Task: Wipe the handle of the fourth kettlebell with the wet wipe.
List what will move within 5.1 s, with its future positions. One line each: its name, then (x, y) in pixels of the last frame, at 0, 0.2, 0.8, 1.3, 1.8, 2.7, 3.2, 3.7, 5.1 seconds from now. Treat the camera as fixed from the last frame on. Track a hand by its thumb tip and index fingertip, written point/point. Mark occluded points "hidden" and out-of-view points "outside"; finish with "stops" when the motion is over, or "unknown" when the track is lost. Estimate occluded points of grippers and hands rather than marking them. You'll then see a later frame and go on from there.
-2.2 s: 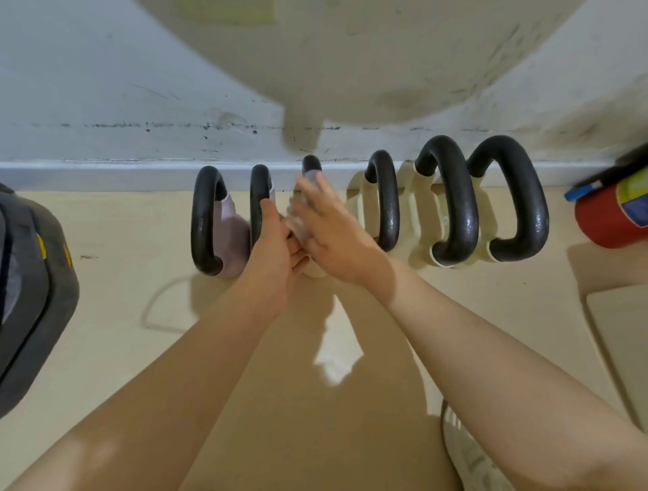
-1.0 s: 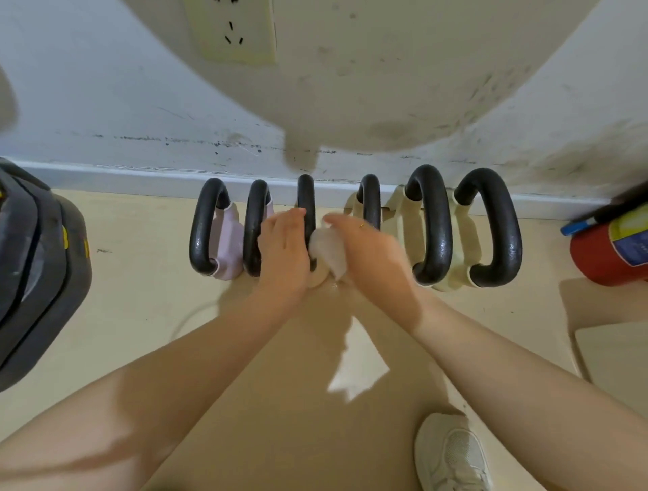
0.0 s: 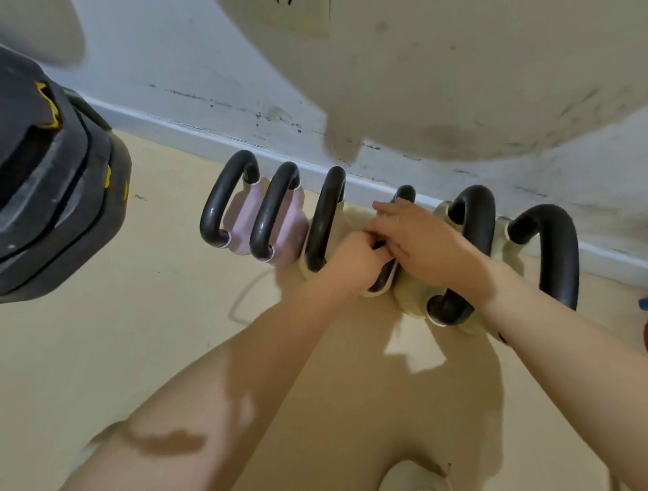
white wet wipe: (362, 218) (383, 213) (380, 203) (388, 196) (411, 188) (401, 236) (395, 265) (373, 230) (390, 273)
small cream kettlebell with black handle: (379, 253) (381, 255) (371, 258) (368, 257) (381, 244) (388, 243) (391, 240) (384, 245) (389, 237)
left hand: (393, 242)/(392, 251) (397, 254)/(391, 273) (380, 270)/(373, 287) (379, 257)/(378, 271) (396, 240)/(400, 248) (387, 260)/(385, 265) (390, 262)/(387, 266) (363, 257)/(375, 255) (344, 207)/(372, 210)
right hand: (385, 227)/(365, 222) (403, 218)/(381, 215) (357, 203)/(389, 228) (369, 206)/(384, 180) (393, 188)/(405, 172) (354, 289)/(396, 256) (361, 293)/(406, 243) (384, 231)/(383, 247) (369, 311)/(367, 290)

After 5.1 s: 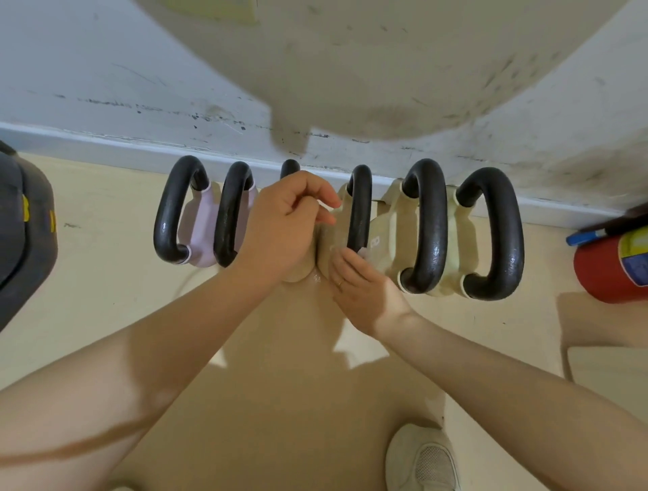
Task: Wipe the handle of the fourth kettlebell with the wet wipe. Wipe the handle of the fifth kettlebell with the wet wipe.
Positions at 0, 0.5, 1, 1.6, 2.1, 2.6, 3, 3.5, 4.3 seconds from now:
white wet wipe: (359, 255) (342, 207) (360, 248) (357, 229) (430, 209) (497, 191) (442, 175) (409, 212) hidden
large pale yellow kettlebell with black handle: (412, 231) (412, 231) (412, 231) (412, 231) (412, 231) (421, 232) (428, 240) (420, 256) (411, 255)
left hand: (308, 198)/(337, 197) (314, 206)/(336, 207) (352, 224)/(370, 240) (344, 213)/(366, 228) (370, 222)/(372, 227) (460, 188)/(441, 202) (453, 202)/(446, 217) (441, 233)/(426, 248) (432, 237)/(411, 259)
right hand: (347, 296)/(341, 276) (337, 235)/(335, 202) (352, 248)/(341, 247) (345, 228)/(334, 227) (442, 180)/(418, 191) (526, 177)/(517, 164) (457, 184)/(436, 194) (410, 197)/(420, 212) (397, 180)/(407, 201)

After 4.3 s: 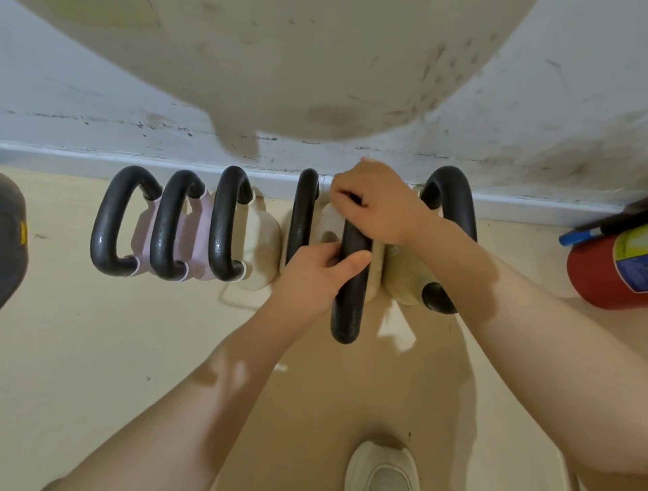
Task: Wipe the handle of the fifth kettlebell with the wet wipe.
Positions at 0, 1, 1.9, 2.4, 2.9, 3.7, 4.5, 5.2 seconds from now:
white wet wipe: hidden (390, 175) (388, 174) (387, 173) (399, 203) (369, 206) (355, 193) (356, 218)
large pale yellow kettlebell with black handle: (352, 267) (368, 253) (365, 252) (370, 244) (371, 240) (368, 244) (371, 243) (372, 238)
left hand: (367, 248)/(353, 271) (387, 226)/(377, 251) (380, 225)/(383, 241) (387, 208)/(390, 223) (379, 269)/(389, 241) (386, 267)/(389, 260) (372, 269)/(376, 255) (378, 272)/(364, 259)
right hand: (334, 186)/(348, 208) (382, 188)/(381, 192) (385, 159)/(370, 163) (410, 151)/(370, 166) (396, 204)/(362, 210) (378, 237)/(374, 203) (347, 208)/(363, 218) (417, 177)/(361, 196)

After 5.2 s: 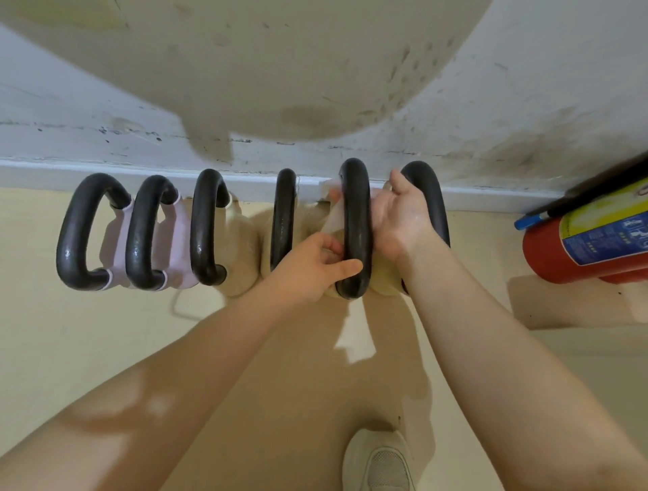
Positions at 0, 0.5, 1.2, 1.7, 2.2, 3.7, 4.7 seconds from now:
white wet wipe: (336, 215) (378, 195) (353, 194) (367, 215) (350, 186) hidden (365, 223)
left hand: (362, 264)/(346, 253) (363, 262)/(350, 256) (361, 262)/(367, 247) (290, 216)/(324, 236) (338, 269)/(342, 256) (355, 272)/(360, 253) (298, 236)/(325, 208)
right hand: (391, 172)/(339, 193) (373, 190)/(342, 206) (372, 213)/(365, 189) (320, 270)/(336, 284) (349, 216)/(349, 189) (351, 301)/(363, 266) (313, 273)/(333, 273)

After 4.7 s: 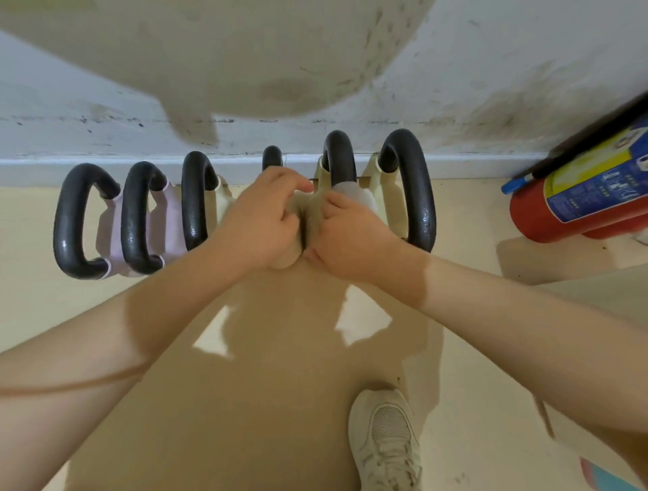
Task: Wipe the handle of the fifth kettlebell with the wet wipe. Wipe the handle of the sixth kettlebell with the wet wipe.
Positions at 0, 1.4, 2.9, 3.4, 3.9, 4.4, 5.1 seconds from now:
white wet wipe: (352, 194) (363, 232) (387, 253) (453, 204) (471, 142) (389, 166) (393, 150)
large pale yellow kettlebell with black handle: (400, 196) (400, 196) (400, 196) (400, 196) (411, 199) (417, 217) (409, 212)
left hand: (287, 209)/(311, 180) (322, 228)/(348, 202) (383, 186)/(389, 196) (451, 172)/(461, 156) (427, 154)/(411, 171) (434, 194)/(427, 195) (424, 182)/(422, 188)
right hand: (305, 246)/(325, 246) (359, 234)/(335, 232) (413, 224)/(411, 200) (453, 208)/(433, 191) (475, 130)/(473, 124) (402, 134)/(390, 158) (402, 132)/(400, 127)

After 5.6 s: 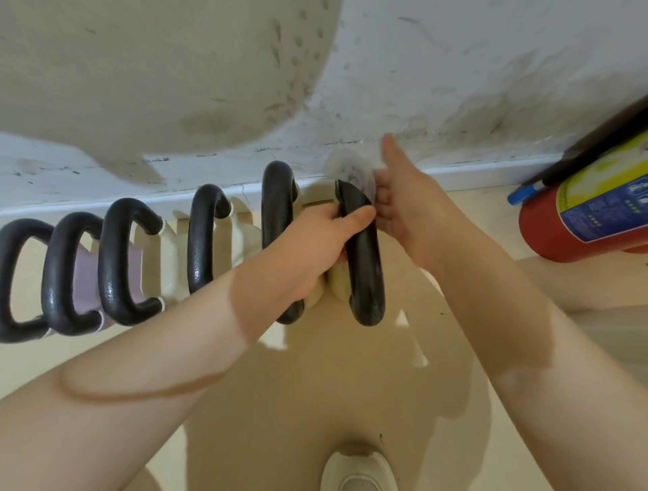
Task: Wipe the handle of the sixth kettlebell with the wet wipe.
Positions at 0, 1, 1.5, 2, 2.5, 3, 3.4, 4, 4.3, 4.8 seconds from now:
white wet wipe: (351, 172) (342, 213) (357, 171) (358, 181) (342, 195) (347, 202) (349, 196) (351, 184) (352, 192) (357, 210)
large pale yellow kettlebell with black handle: (356, 255) (362, 246) stops
left hand: (375, 207)/(375, 217) (300, 190)/(312, 201) (374, 241)/(374, 227) (373, 240)/(377, 239) (376, 240)/(380, 242) (374, 242)/(382, 244) (373, 240)/(379, 246) (374, 241)/(376, 249) (373, 244)/(375, 247) (369, 245)/(368, 256)
right hand: (376, 142)/(343, 181) (302, 166)/(346, 192) (349, 176)/(348, 176) (342, 191)/(347, 201) (336, 176)/(327, 158) (330, 204)/(338, 210) (312, 205)/(348, 217) (370, 167)/(345, 167) (371, 165)/(349, 188) (348, 206)/(348, 220)

